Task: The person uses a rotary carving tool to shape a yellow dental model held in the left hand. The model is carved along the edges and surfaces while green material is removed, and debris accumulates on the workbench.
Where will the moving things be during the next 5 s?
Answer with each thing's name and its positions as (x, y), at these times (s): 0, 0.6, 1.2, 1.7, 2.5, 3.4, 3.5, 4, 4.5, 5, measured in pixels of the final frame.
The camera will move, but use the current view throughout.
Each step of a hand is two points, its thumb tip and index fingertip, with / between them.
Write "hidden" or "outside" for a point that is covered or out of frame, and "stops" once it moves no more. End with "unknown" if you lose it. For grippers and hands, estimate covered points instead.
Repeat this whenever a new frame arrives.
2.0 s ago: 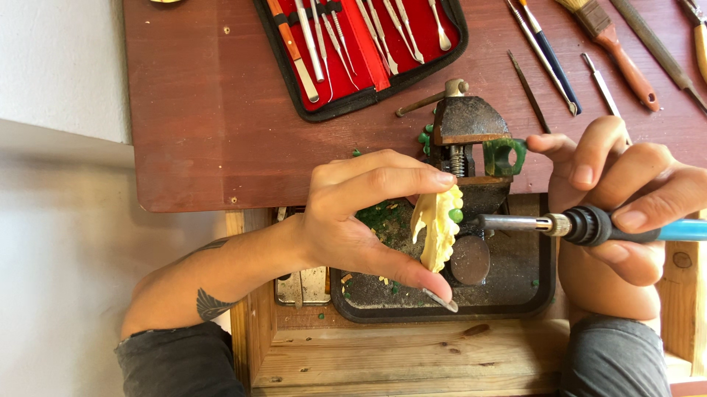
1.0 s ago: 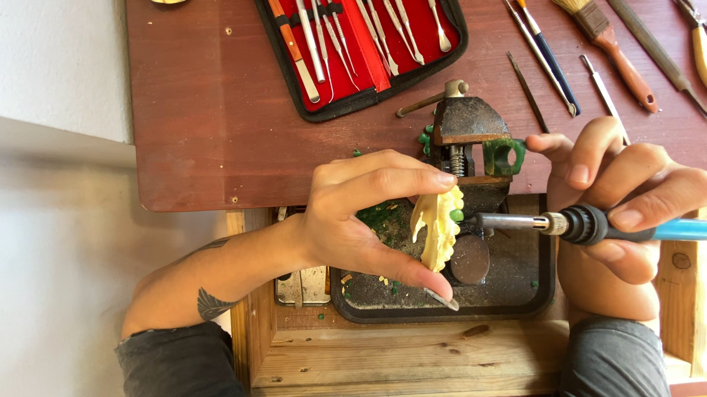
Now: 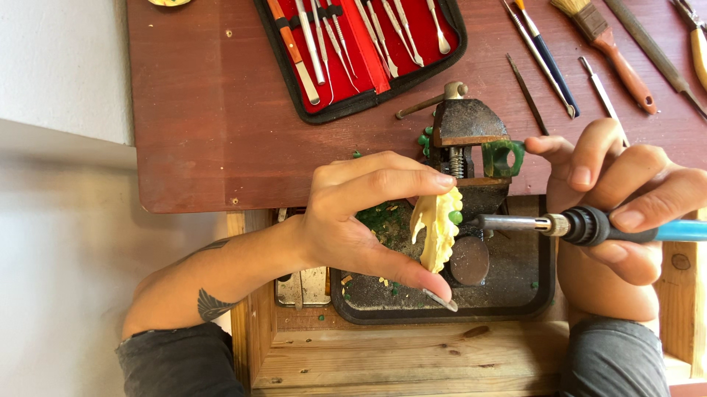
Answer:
yellow dental model with green wax: (439, 226) (434, 226) (429, 211) (431, 216) (436, 219) (439, 224) stops
blue-handled pen-shaped carving tool: (585, 225) (598, 226) (635, 185) (625, 152) (622, 152) (607, 215) (584, 226) (571, 221) stops
left hand: (446, 299)/(438, 184) (430, 292)/(439, 182) (390, 230)/(446, 173) (399, 262)/(442, 172) (403, 271)/(446, 179) (408, 279)/(446, 183) (407, 283)/(443, 185) (410, 280)/(446, 186) stops
right hand: (617, 251)/(635, 227) (625, 248)/(645, 223) (663, 203)/(669, 173) (656, 155)/(652, 138) (659, 150)/(649, 135) (631, 238)/(651, 201) (613, 254)/(632, 217) (590, 245)/(623, 216) stops

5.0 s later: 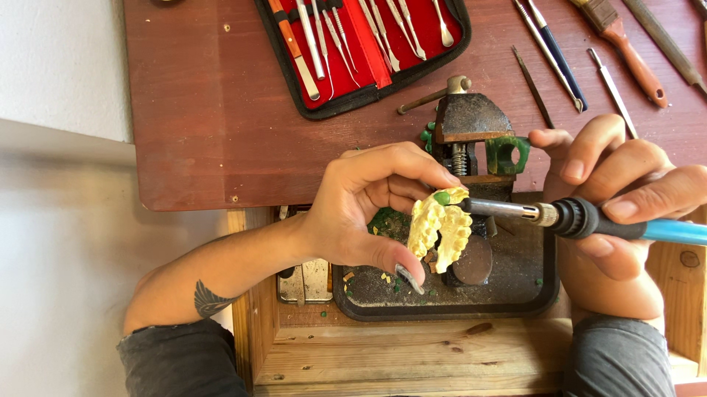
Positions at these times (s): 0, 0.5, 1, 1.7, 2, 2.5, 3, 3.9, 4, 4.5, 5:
left hand: (410, 278)/(450, 182) (410, 277)/(450, 184) (409, 274)/(449, 182) (409, 271)/(449, 182) (411, 274)/(450, 182) (408, 268)/(446, 181) (404, 256)/(445, 175) stops

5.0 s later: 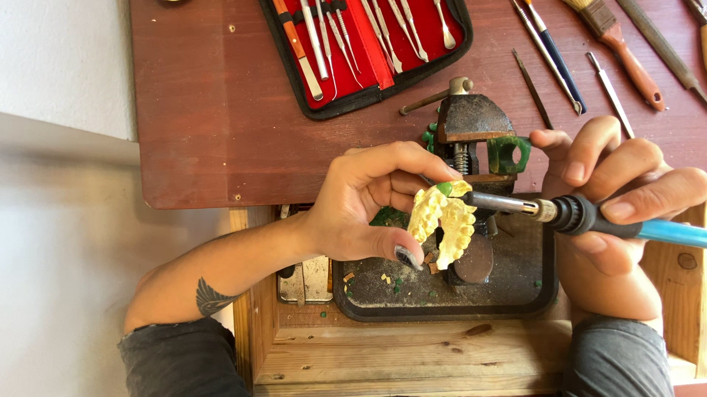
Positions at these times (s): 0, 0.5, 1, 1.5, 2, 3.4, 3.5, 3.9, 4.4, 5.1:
yellow dental model with green wax: (443, 217) (443, 218) (434, 208) (433, 208) (429, 211) (442, 231) (442, 231) (442, 231) (441, 231) (441, 218)
blue-handled pen-shaped carving tool: (573, 214) (574, 214) (621, 196) (658, 130) (654, 121) (630, 145) (630, 144) (632, 144) (631, 143) (612, 213)
left hand: (409, 250)/(449, 174) (409, 249)/(448, 176) (375, 200)/(443, 167) (374, 199)/(451, 175) (386, 225)/(457, 188) (423, 290)/(446, 196) (421, 289)/(448, 195) (421, 289)/(447, 195) (422, 289)/(446, 195) (452, 265)/(435, 211)
right hand: (585, 242)/(624, 216) (590, 239)/(627, 218) (648, 219)/(661, 188) (689, 138)/(680, 122) (684, 122)/(673, 112) (663, 142)/(659, 128) (664, 143)/(660, 126) (665, 142)/(661, 127) (666, 142)/(659, 128) (647, 231)/(649, 195)

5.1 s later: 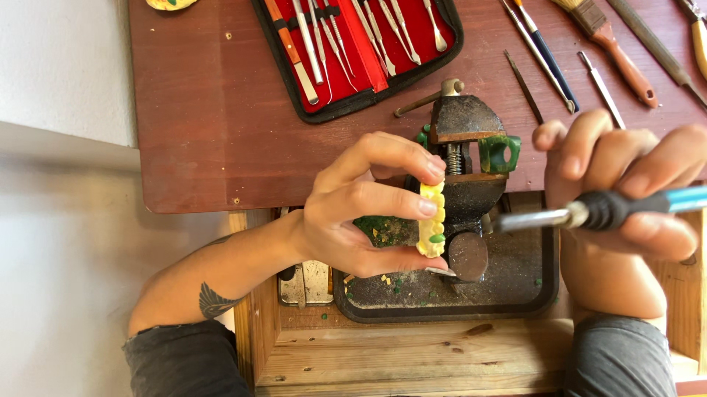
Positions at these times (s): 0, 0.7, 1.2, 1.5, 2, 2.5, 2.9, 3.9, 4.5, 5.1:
yellow dental model with green wax: (432, 218) (426, 241) (422, 214) stops
blue-handled pen-shaped carving tool: (601, 211) (592, 226) (583, 223) (576, 219) (576, 216) (575, 216) (574, 216) (574, 213) stops
left hand: (444, 264)/(425, 212) (416, 285)/(440, 210) (385, 221)/(458, 193) (389, 220)/(460, 193) (388, 224)/(460, 193) (392, 229)/(425, 198) (395, 228)/(425, 201) stops
right hand: (636, 228)/(636, 192) (629, 244)/(630, 213) (619, 239)/(623, 210) (613, 234)/(619, 205) (613, 229)/(616, 203) (615, 230)/(618, 199) (612, 227)/(618, 199) (613, 220)/(619, 197) stops

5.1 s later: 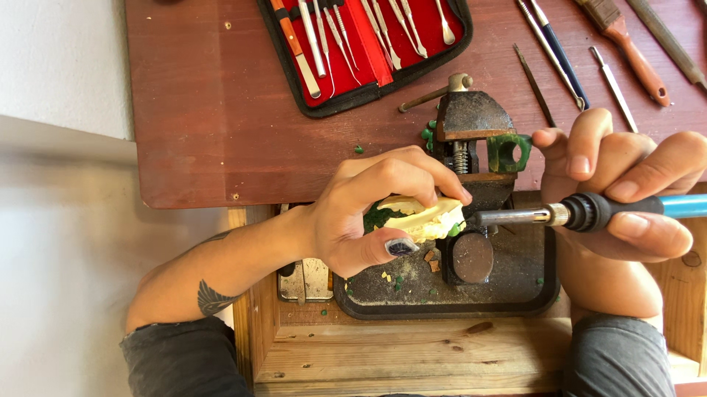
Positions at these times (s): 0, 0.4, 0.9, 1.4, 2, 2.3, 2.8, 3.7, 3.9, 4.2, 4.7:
yellow dental model with green wax: (428, 218) (427, 219) (427, 219) (428, 220) (427, 220) (427, 220) (426, 214) (430, 208) (429, 206) (415, 185) (413, 187)
blue-handled pen-shaped carving tool: (585, 212) (587, 213) (584, 212) (583, 215) (585, 212) (587, 214) (650, 163) (631, 140) stops
left hand: (399, 235)/(434, 205) (399, 235)/(433, 205) (398, 236)/(432, 205) (399, 235)/(434, 205) (399, 238)/(433, 205) (399, 235)/(433, 205) (394, 236)/(428, 192) (394, 215)/(436, 197) (393, 209)/(435, 192) (378, 184)/(413, 156) (436, 228)/(395, 154)
right hand: (625, 221)/(633, 195) (627, 222)/(635, 196) (624, 221)/(632, 195) (624, 219)/(632, 198) (626, 221)/(631, 196) (628, 221)/(633, 198) (682, 162)/(676, 145) (667, 136)/(663, 121) stops

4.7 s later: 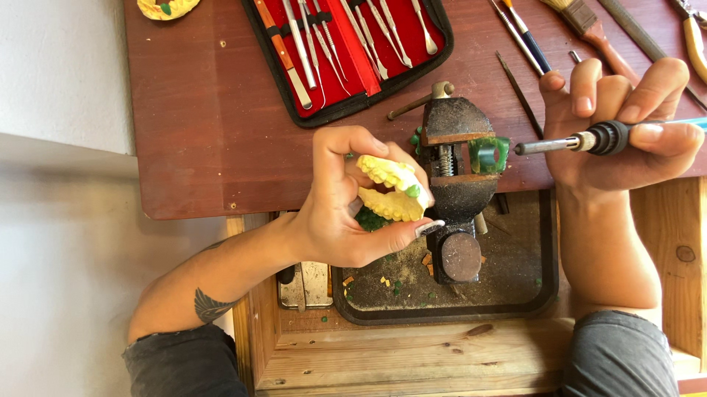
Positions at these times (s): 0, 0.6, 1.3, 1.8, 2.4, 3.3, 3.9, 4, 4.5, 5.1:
yellow dental model with green wax: (398, 190) (428, 207) (436, 204) (432, 208) stops
blue-handled pen-shaped carving tool: (608, 138) (634, 151) (581, 202) (580, 215) (572, 215) stops
left hand: (422, 228)/(378, 159) (431, 238)/(429, 155) (444, 244)/(433, 158) (440, 246)/(423, 161) (439, 250)/(421, 167) stops
right hand: (640, 133)/(636, 121) (664, 147)/(657, 135) (622, 212)/(619, 183) (621, 229)/(618, 204) (611, 229)/(605, 207) stops

